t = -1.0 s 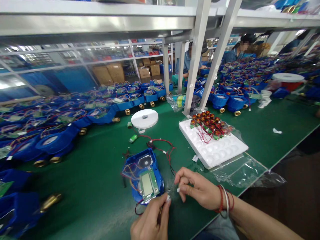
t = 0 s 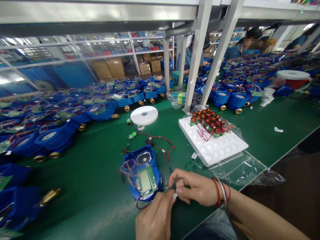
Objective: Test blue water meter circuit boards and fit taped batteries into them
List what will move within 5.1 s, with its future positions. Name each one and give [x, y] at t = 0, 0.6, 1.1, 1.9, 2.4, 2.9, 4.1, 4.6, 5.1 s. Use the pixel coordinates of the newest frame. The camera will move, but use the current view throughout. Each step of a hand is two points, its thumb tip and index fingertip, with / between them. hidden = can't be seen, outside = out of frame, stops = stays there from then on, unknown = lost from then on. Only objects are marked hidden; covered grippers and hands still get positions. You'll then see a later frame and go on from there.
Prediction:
red and black test lead with switch and white plug: [169, 151] [169, 152] [168, 152] [170, 145] [168, 145] [166, 138] [164, 143] stops
left hand: [171, 202]/[176, 192] [168, 200]/[172, 191] [169, 201]/[174, 194] [116, 168]/[121, 157] [152, 140]/[152, 139] [154, 133]/[153, 132] [123, 166]/[125, 162] stops
right hand: [176, 191]/[171, 189] [172, 192]/[168, 185] [177, 196]/[167, 182] [175, 178]/[170, 181] [179, 166]/[174, 166] [173, 165]/[170, 167] [174, 145]/[172, 143] [170, 148]/[168, 148] [169, 149]/[167, 149]

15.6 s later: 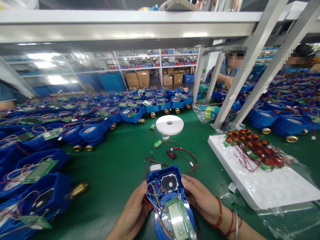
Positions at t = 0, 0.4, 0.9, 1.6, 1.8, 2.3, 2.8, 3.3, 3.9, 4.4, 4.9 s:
right hand: [180, 179]/[171, 179] [180, 179]/[172, 178] [180, 179]/[172, 178] [180, 179]/[171, 177] [180, 179]/[171, 178] [180, 179]/[172, 180] [180, 179]/[171, 178] [186, 183]/[180, 182] outside outside/[192, 230] outside/[193, 235]

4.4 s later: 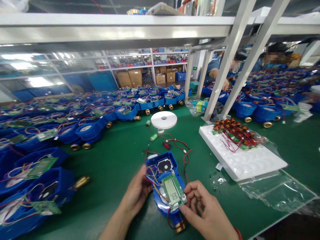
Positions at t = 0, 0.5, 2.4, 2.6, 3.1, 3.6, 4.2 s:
green circuit board with LCD: [173, 191] [173, 191] [170, 182] [169, 161] [166, 153] [170, 156] [170, 157]
left hand: [147, 166]/[153, 166] [147, 166]/[153, 166] [155, 182]/[158, 175] [152, 180]/[153, 171] [154, 182]/[158, 171] [156, 184]/[164, 174] [166, 198]/[168, 178]
right hand: [182, 207]/[184, 196] [187, 200]/[184, 198] [183, 191]/[181, 184] [181, 161]/[182, 153] [175, 147]/[176, 142] [179, 151]/[180, 146] [180, 152]/[181, 147]

